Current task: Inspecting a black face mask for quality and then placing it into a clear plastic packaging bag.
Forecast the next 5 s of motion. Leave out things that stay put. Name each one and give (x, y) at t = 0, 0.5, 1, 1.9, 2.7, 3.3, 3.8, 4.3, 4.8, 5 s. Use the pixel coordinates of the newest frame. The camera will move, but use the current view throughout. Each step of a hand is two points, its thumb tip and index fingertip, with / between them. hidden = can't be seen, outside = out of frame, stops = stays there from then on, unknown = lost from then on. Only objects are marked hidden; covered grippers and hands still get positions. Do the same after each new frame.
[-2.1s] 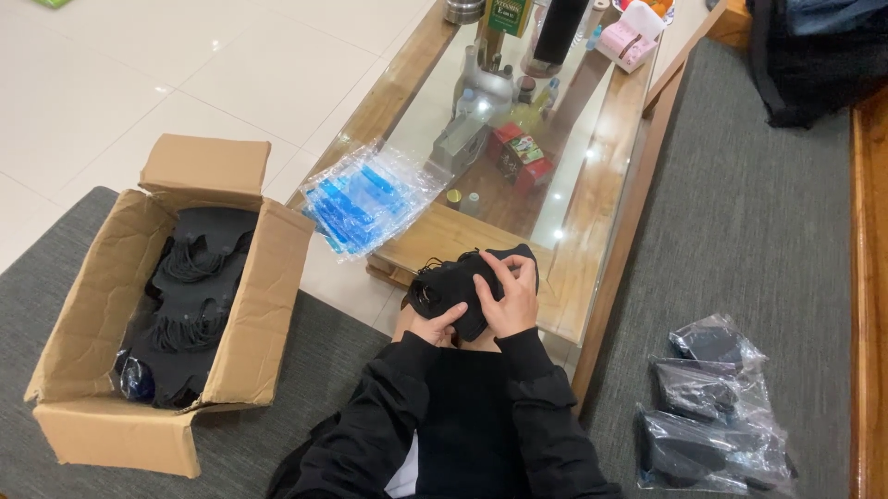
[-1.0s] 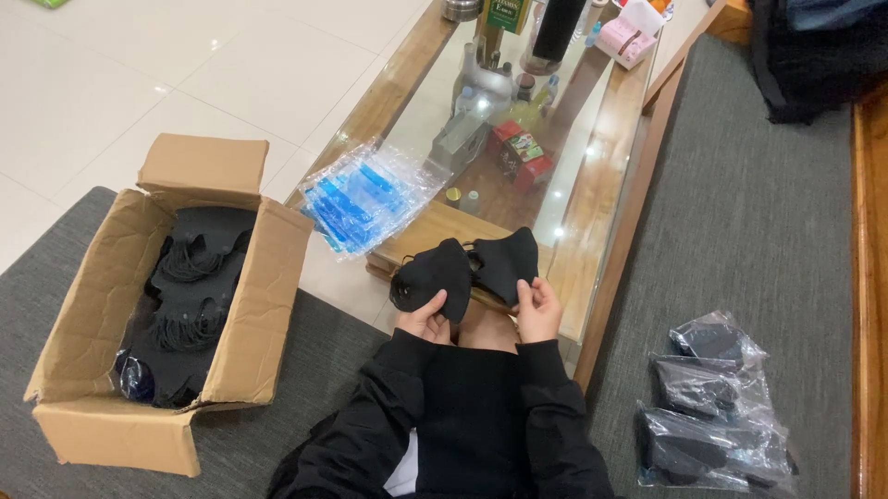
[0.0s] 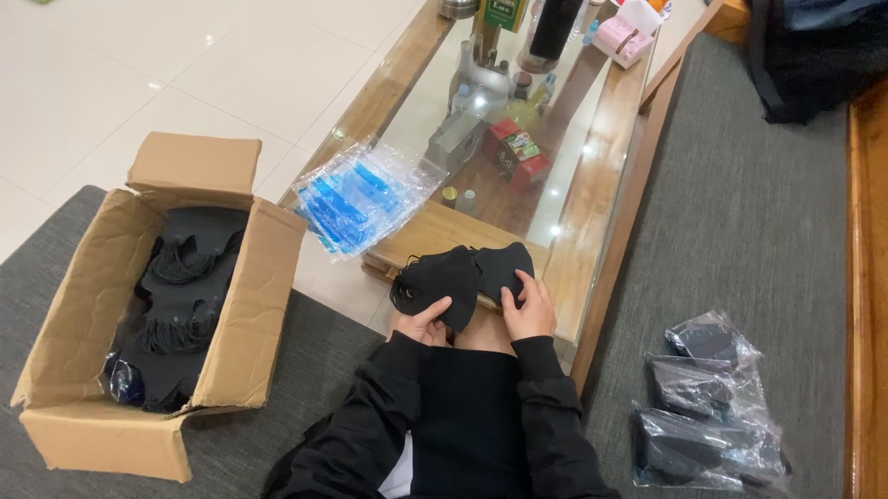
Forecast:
stack of black face masks: (437, 286) (436, 288) (439, 289) (434, 291) (421, 276) (428, 278) (432, 283) (435, 286) (444, 294) (442, 297)
black face mask: hidden hidden hidden (455, 286) (501, 257) (504, 267) (503, 272) (503, 273) (511, 265) (511, 265)
left hand: (457, 300)/(438, 282) (453, 299)/(434, 282) (455, 302)/(437, 288) (459, 306)/(440, 288) (438, 289)/(426, 279) (444, 295)/(428, 281) (447, 298)/(431, 280) (449, 296)/(431, 281) (479, 310)/(449, 289) (479, 309)/(448, 288)
right hand: (504, 289)/(516, 274) (502, 290)/(515, 274) (508, 288)/(515, 274) (462, 290)/(473, 285) (521, 273)/(523, 275) (521, 282)/(535, 277) (517, 286)/(522, 274) (516, 289)/(520, 276) (480, 281)/(488, 262) (477, 286)/(479, 270)

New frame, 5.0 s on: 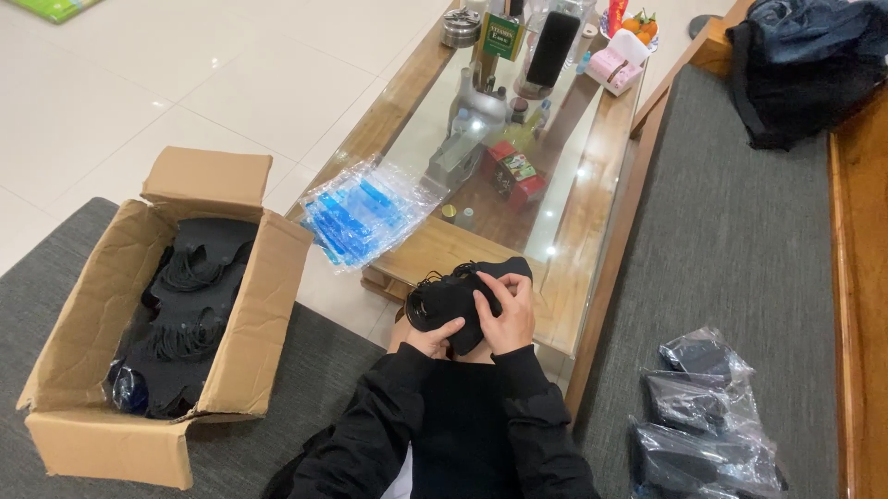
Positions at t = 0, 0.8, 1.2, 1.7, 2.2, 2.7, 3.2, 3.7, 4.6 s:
stack of black face masks: (443, 304) (435, 297) (425, 282) (436, 292) (438, 295) (440, 304) (441, 307) (431, 301) (430, 289)
black face mask: (457, 298) (466, 287) (500, 274) (501, 278) (499, 280) (505, 274) (505, 274) (505, 274) hidden
black face mask: hidden hidden hidden hidden hidden (452, 298) (454, 300) (449, 296) (499, 277)
left hand: (478, 315)/(448, 295) (453, 316)/(433, 301) (436, 299)/(427, 287) (453, 304)/(432, 285) (453, 301)/(425, 285) (473, 315)/(446, 292) (467, 312)/(447, 290) (458, 315)/(439, 294) (444, 304)/(428, 288)
right hand: (477, 291)/(480, 276) (491, 296)/(496, 289) (519, 289)/(523, 288) (506, 291)/(519, 282) (503, 295)/(517, 284) (467, 292)/(474, 271) (471, 294)/(478, 285) (469, 309)/(470, 304) (517, 295)/(529, 285)

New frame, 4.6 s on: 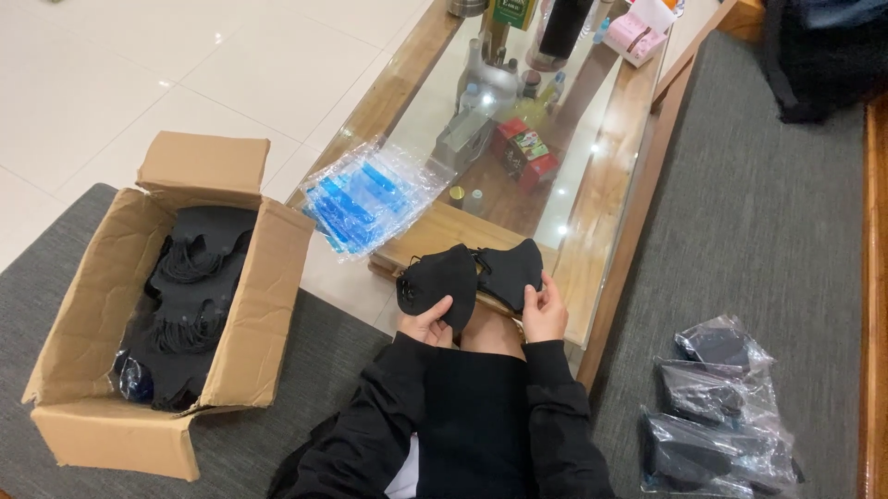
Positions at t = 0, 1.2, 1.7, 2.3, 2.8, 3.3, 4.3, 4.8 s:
stack of black face masks: (438, 283) (455, 295) (450, 301) (440, 293) (433, 280) (441, 283) (443, 295) (446, 296)
black face mask: hidden hidden (462, 298) (461, 288) (510, 259) (508, 270) stops
left hand: (453, 299)/(436, 281) (477, 306)/(450, 280) (474, 313)/(445, 277) (469, 305)/(445, 281) (445, 290)/(430, 279) (453, 300)/(435, 285) (457, 300)/(439, 288) (463, 304)/(442, 289)
right hand: (529, 289)/(541, 277) (508, 283)/(517, 266) (482, 288)/(481, 286) (476, 309)/(478, 301) (526, 279)/(529, 284) (522, 285)/(535, 279) (516, 289)/(524, 277) (515, 294)/(524, 280)

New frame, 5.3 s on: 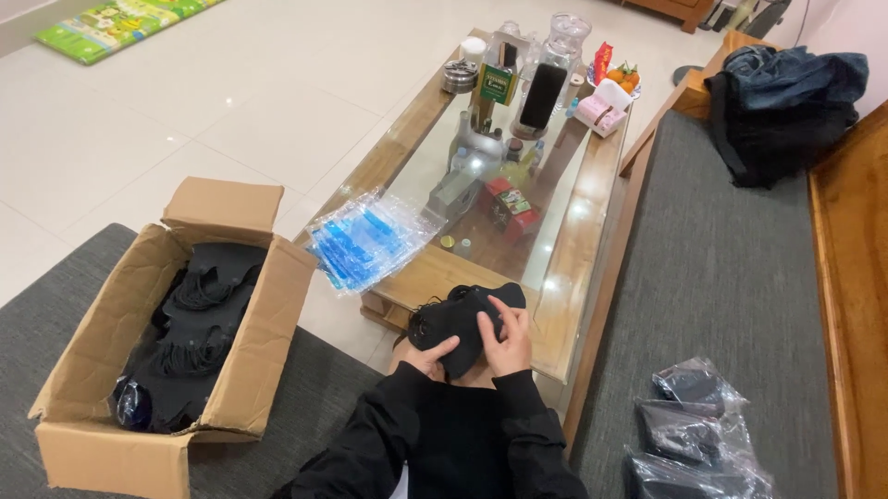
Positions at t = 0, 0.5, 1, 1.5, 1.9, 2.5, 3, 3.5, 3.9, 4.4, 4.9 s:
stack of black face masks: (445, 328) (443, 329) (441, 317) (431, 310) (437, 315) (442, 317) (442, 324) (433, 324) (432, 322) (427, 314) (433, 314)
black face mask: (459, 322) (456, 321) (464, 304) (503, 295) (502, 297) (502, 297) (504, 293) (504, 293) (504, 293) hidden hidden
black face mask: hidden hidden hidden hidden hidden hidden (456, 314) (450, 316) (454, 311) (494, 296) (501, 301)
left hand: (472, 334)/(453, 319) (473, 335)/(456, 325) (456, 332)/(441, 322) (446, 320)/(431, 311) (453, 321)/(433, 305) (454, 322)/(432, 306) (468, 331)/(447, 306) (466, 330)/(446, 313) (455, 335)/(438, 315) (444, 323)/(428, 312) (450, 327)/(434, 313)
right hand: (481, 316)/(490, 301) (466, 322)/(473, 318) (482, 323)/(486, 317) (523, 318)/(528, 311) (515, 323)/(532, 307) (515, 321)/(522, 304) (471, 311)/(481, 290) (460, 328)/(466, 321) (468, 336)/(470, 331) (510, 318)/(513, 315) (517, 322)/(530, 314)

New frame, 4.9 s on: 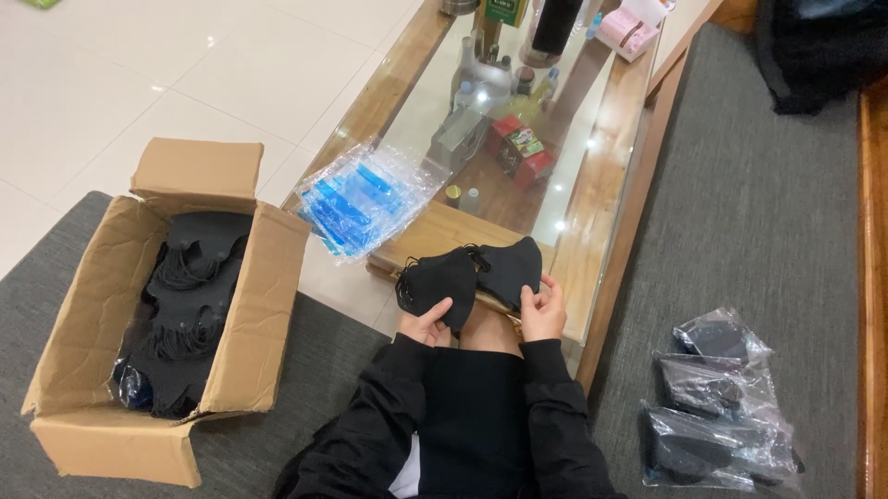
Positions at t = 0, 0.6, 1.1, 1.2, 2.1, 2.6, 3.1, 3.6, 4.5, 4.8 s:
black face mask: hidden hidden hidden hidden (458, 297) (449, 291) (507, 265) (511, 268) (505, 273) (505, 273)
right hand: (527, 289)/(541, 280) (523, 290)/(529, 276) (524, 290)/(530, 275) (526, 291)/(530, 277) (468, 291)/(477, 287) (475, 308)/(476, 298) (528, 283)/(532, 279) (538, 284)/(542, 278) (514, 288)/(527, 274) (512, 289)/(525, 274)

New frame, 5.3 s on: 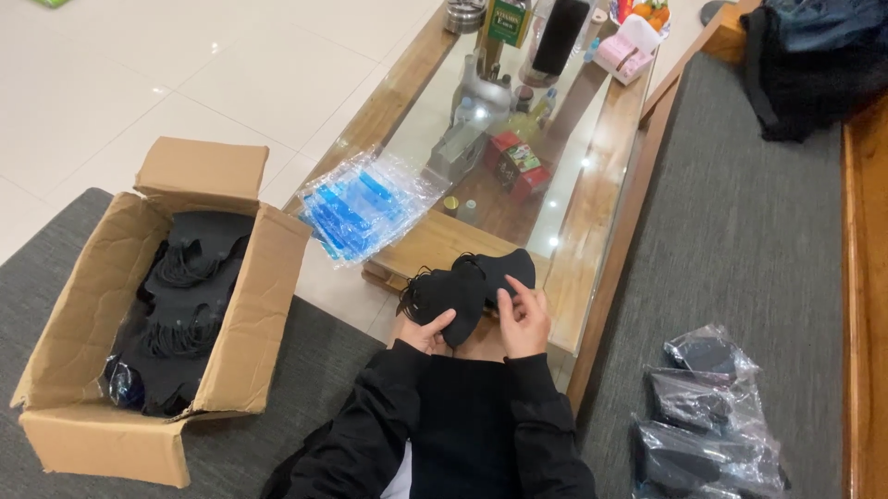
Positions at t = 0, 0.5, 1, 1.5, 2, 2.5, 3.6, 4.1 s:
stack of black face masks: (445, 301) (442, 308) (431, 299) (425, 288) (429, 291) (429, 290) (446, 299) (443, 308)
black face mask: hidden (454, 302) (455, 288) (496, 270) (502, 281) (501, 279) (511, 273) (511, 273)
left hand: (455, 310)/(439, 292) (459, 315)/(443, 291) (450, 309)/(434, 296) (440, 296)/(426, 288) (442, 300)/(428, 286) (442, 302)/(429, 290) (457, 322)/(443, 303) (463, 324)/(447, 302)
right hand: (500, 292)/(509, 278) (473, 295)/(477, 277) (464, 319)/(462, 311) (515, 290)/(515, 285) (524, 295)/(535, 284) (509, 295)/(520, 280) (469, 310)/(485, 277) (479, 294)/(477, 282)

